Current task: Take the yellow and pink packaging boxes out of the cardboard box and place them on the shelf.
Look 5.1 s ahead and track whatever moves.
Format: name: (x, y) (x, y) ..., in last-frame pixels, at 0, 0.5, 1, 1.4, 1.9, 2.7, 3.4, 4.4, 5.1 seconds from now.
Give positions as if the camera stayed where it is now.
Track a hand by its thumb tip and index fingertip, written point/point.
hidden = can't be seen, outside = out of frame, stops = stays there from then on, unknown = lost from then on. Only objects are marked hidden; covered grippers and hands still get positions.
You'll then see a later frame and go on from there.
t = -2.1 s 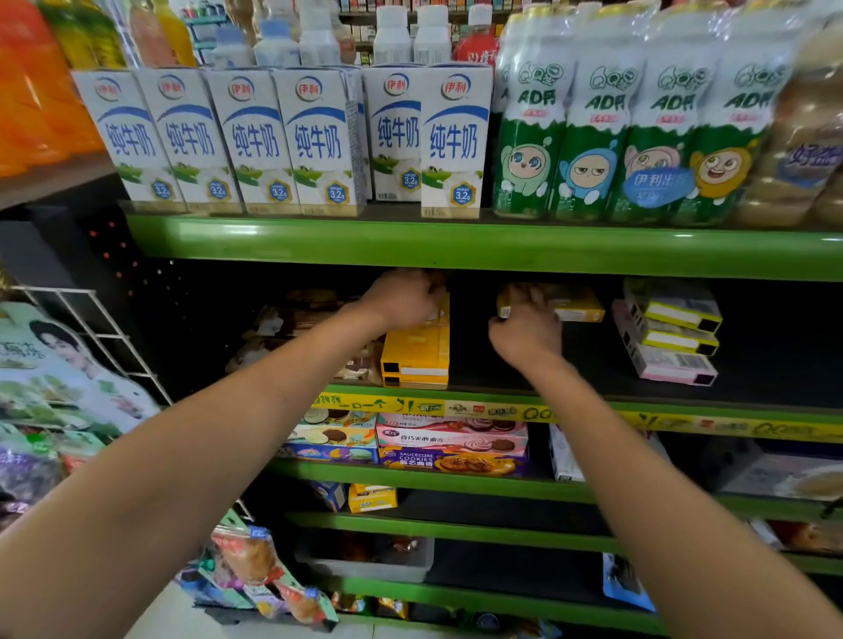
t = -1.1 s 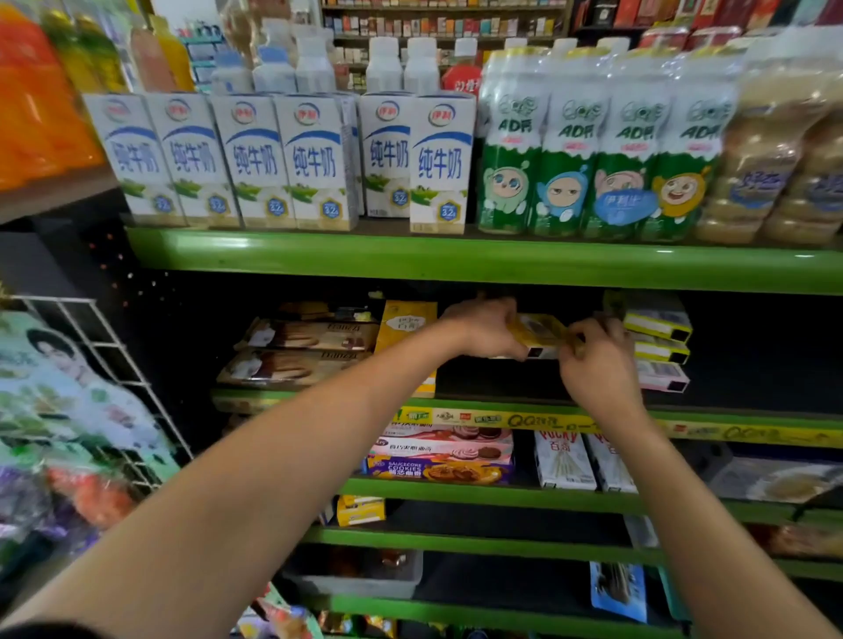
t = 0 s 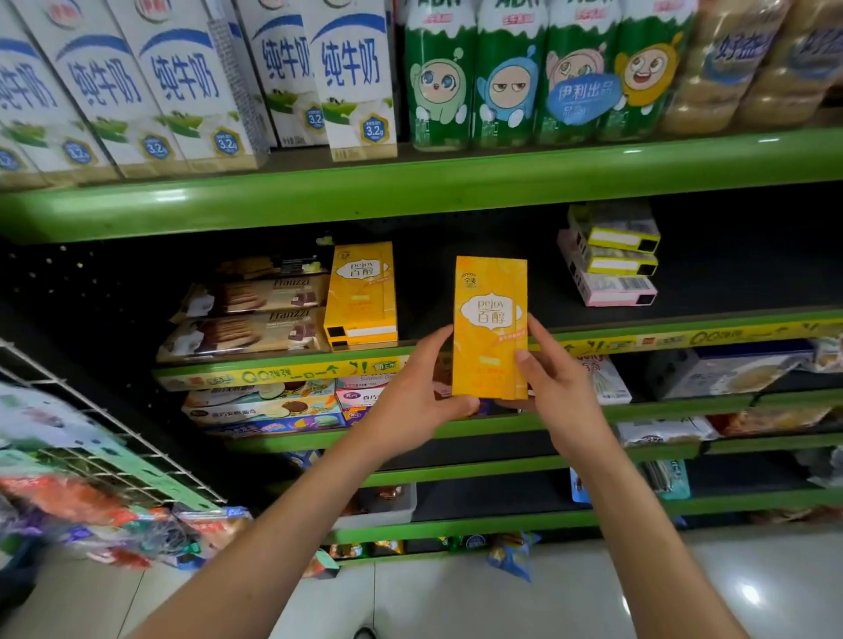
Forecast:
orange-yellow Pejoy box: (490, 327) (491, 330) (493, 333) (493, 334) (478, 316) (361, 269) (360, 273) stops
lime-yellow Pejoy box: (616, 262) (616, 262) (616, 262) (616, 262) (616, 262) (616, 262) (616, 262) (616, 262) (617, 290)
left hand: (480, 400)/(454, 322) (483, 405)/(454, 327) (484, 407)/(456, 330) (485, 407)/(454, 330) (477, 388)/(448, 311) (352, 311)/(343, 277) (347, 317)/(335, 273) (570, 238)/(570, 245) (587, 262)/(599, 253)
right hand: (516, 348)/(521, 309) (508, 361)/(523, 314) (507, 362)/(529, 314) (508, 364)/(527, 317) (505, 347)/(511, 320) (389, 268)/(385, 256) (394, 280)/(391, 267) (672, 242)/(673, 232) (624, 246)/(619, 234)

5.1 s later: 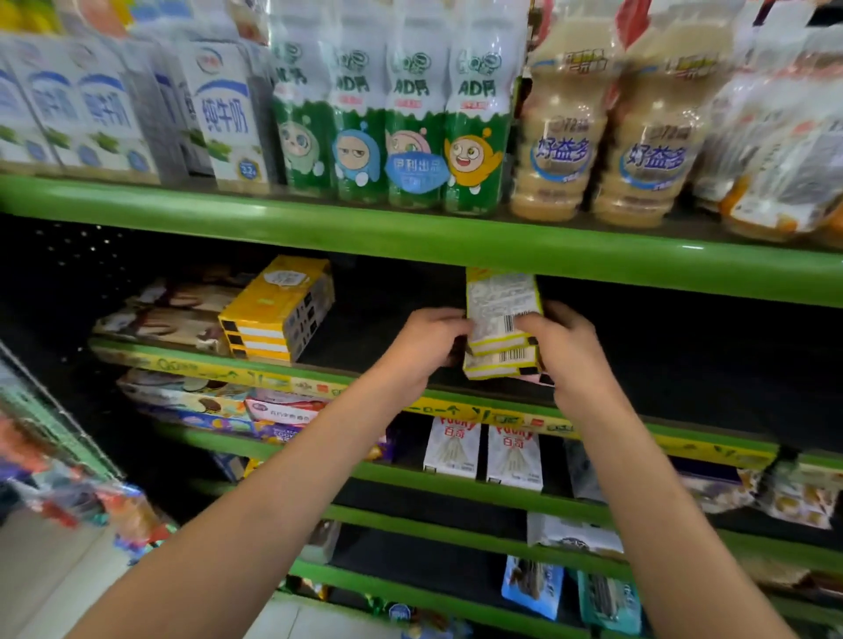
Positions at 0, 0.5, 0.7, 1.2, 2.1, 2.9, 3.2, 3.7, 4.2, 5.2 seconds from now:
lime-yellow Pejoy box: (502, 308) (424, 325) (438, 322) (431, 327) (426, 338) stops
lime-yellow Pejoy box: (499, 360) (402, 347) (405, 330) (366, 339) (356, 339) stops
left hand: (475, 326)/(483, 319) (405, 323)/(418, 318) (400, 332)/(412, 308) (341, 329)/(341, 306) (325, 334)/(328, 311) (325, 334)/(328, 308) (326, 334)/(328, 308) (327, 337)/(330, 314) (326, 337)/(328, 312) (334, 337)/(334, 311)
right hand: (514, 318)/(515, 306) (420, 331)/(427, 326) (399, 330)/(413, 325) (428, 330)/(447, 323) (418, 369)/(422, 334) (418, 373)/(418, 343) (418, 373)/(419, 342) (422, 371)/(420, 339) (420, 370)/(421, 340) (421, 364)/(425, 335)

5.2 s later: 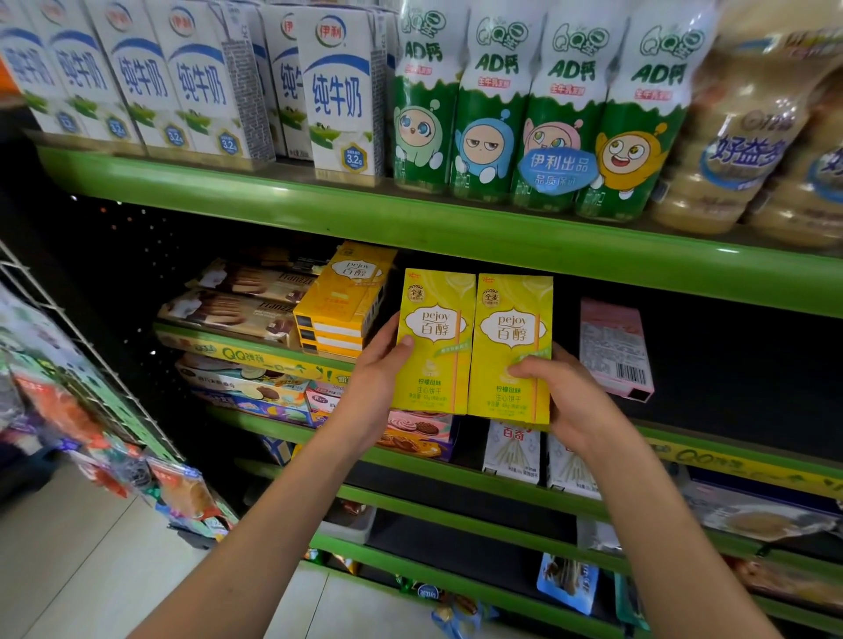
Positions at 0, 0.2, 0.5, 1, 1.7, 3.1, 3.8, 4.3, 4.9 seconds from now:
lime-yellow Pejoy box: (511, 348) (509, 349) (481, 377) (412, 351) (400, 366) stops
lime-yellow Pejoy box: (435, 341) (432, 331) (479, 317) (421, 308) (412, 318) stops
pink Pejoy box: (615, 348) (615, 348) (615, 348) (615, 348) (615, 348) (615, 348) (560, 341) (520, 334) (522, 337)
left hand: (412, 338)/(412, 310) (408, 325)/(403, 301) (455, 310)/(457, 291) (338, 281)/(339, 260) (334, 292)/(348, 274) (356, 275)/(362, 265) (549, 350)/(549, 331) (491, 340)/(488, 298) (492, 341)/(490, 301)
right hand: (502, 372)/(504, 338) (502, 364)/(522, 323) (482, 304)/(489, 292) (427, 300)/(441, 295) (424, 317)/(436, 296) (456, 300)/(471, 280) (591, 348)/(560, 328) (537, 351)/(536, 321) (538, 356)/(542, 326)

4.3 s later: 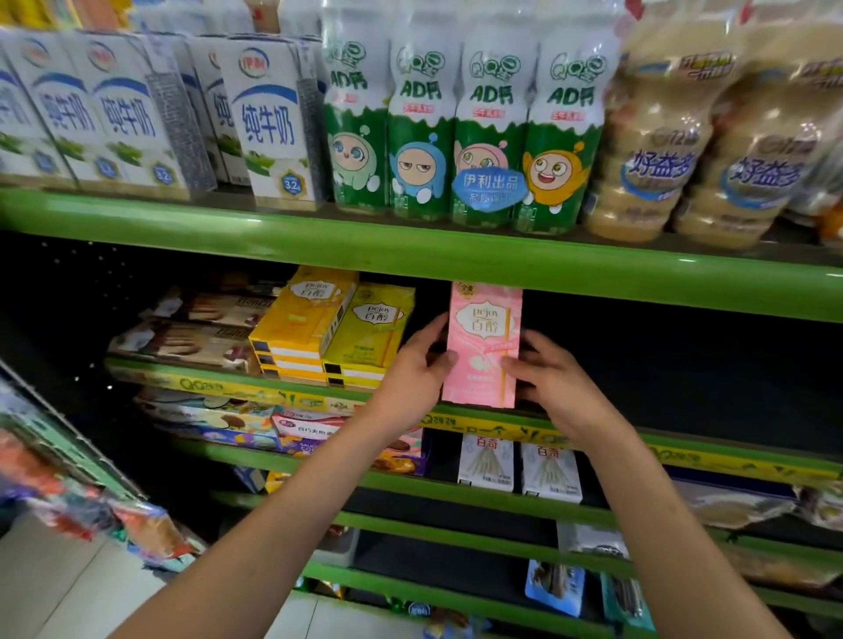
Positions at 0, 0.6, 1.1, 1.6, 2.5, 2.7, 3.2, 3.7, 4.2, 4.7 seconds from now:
pink Pejoy box: (482, 344) (485, 346) (484, 346) (484, 346) (484, 346) (484, 346) (485, 346) (469, 353) (431, 350) (430, 348)
left hand: (452, 353)/(448, 310) (453, 353)/(449, 313) (451, 354)/(450, 314) (452, 355)/(450, 315) (452, 355)/(448, 314) (451, 354)/(448, 314) (452, 355)/(448, 315) (396, 374)/(408, 350) (355, 383)/(384, 351) (372, 373)/(386, 352)
right hand: (498, 360)/(496, 330) (499, 365)/(502, 335) (501, 367)/(503, 333) (501, 368)/(503, 334) (501, 368)/(503, 334) (501, 368)/(503, 333) (502, 370)/(504, 334) (480, 374)/(470, 351) (440, 368)/(425, 352) (433, 371)/(421, 354)

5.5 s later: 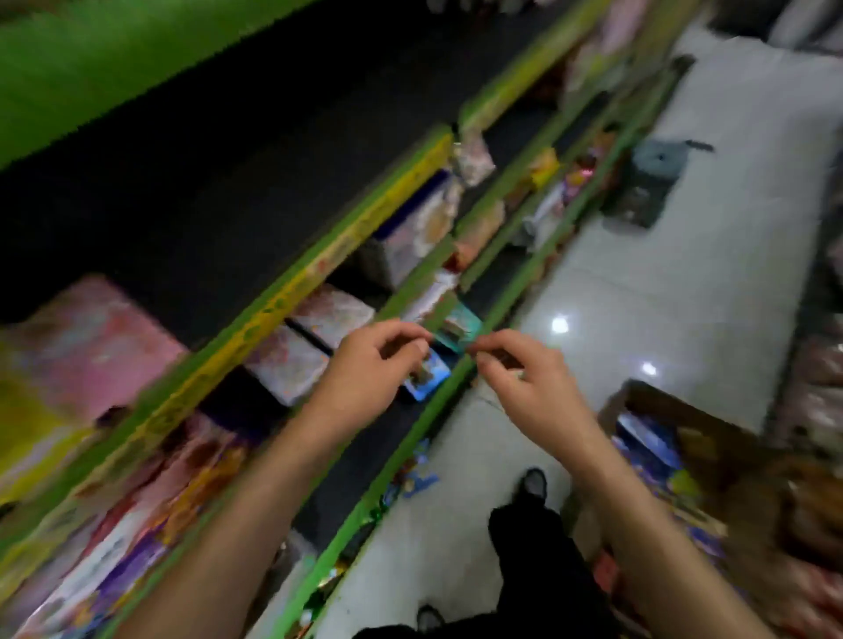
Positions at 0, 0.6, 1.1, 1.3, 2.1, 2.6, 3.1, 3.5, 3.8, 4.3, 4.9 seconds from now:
orange-yellow Pejoy box: hidden (705, 445) (705, 445) (705, 445) (698, 456) (693, 463) (803, 385) (740, 279) (581, 252) (368, 349) (43, 393)
lime-yellow Pejoy box: hidden (694, 492) (694, 492) (694, 492) (712, 498) (680, 497) (786, 447) (790, 327) (634, 278) (444, 325) (172, 287)
left hand: (421, 346)/(434, 345) (735, 463)/(745, 469) (692, 460)/(689, 460) (688, 442)/(691, 435) unknown
right hand: (477, 360)/(464, 354) (749, 524)/(749, 512) (702, 517)/(697, 513) (678, 492)/(677, 487) (689, 479)/(686, 492) (665, 490)/(666, 493) (765, 453)/(776, 453) (759, 369)/(780, 348) (631, 312)/(631, 296) (434, 347)/(442, 325) (214, 300)/(182, 253)

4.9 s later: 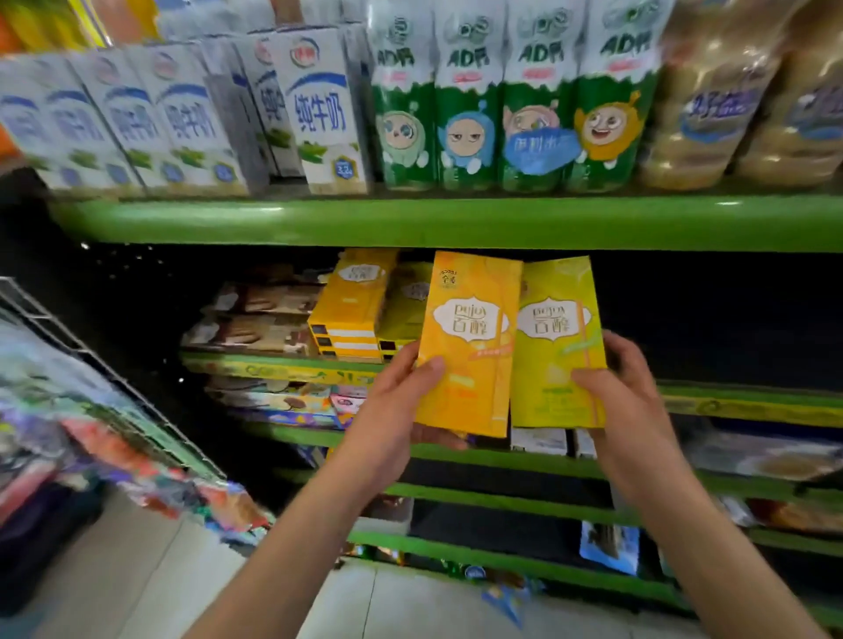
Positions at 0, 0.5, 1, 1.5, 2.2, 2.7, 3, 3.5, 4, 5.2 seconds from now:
orange-yellow Pejoy box: (468, 344) (385, 353) (299, 367) (272, 378) (276, 381) (290, 386) (295, 386) (296, 387) (308, 389) (272, 305)
lime-yellow Pejoy box: (557, 343) (482, 344) (415, 368) (383, 370) (398, 375) (409, 384) (409, 386) (412, 382) (435, 385) (438, 311)
left hand: (441, 361)/(451, 341) (367, 378)/(378, 352) (303, 436)/(325, 366) (283, 446)/(306, 379) (288, 446)/(307, 378) (298, 452)/(320, 386) (298, 452)/(325, 387) (300, 448)/(327, 383) (313, 447)/(339, 391) (276, 299)/(284, 307)
right hand: (568, 368)/(584, 333) (502, 368)/(508, 324) (441, 394)/(451, 347) (419, 398)/(421, 345) (438, 416)/(433, 349) (447, 426)/(446, 358) (448, 424)/(445, 361) (452, 420)/(451, 358) (470, 424)/(473, 366) (467, 318)/(458, 304)

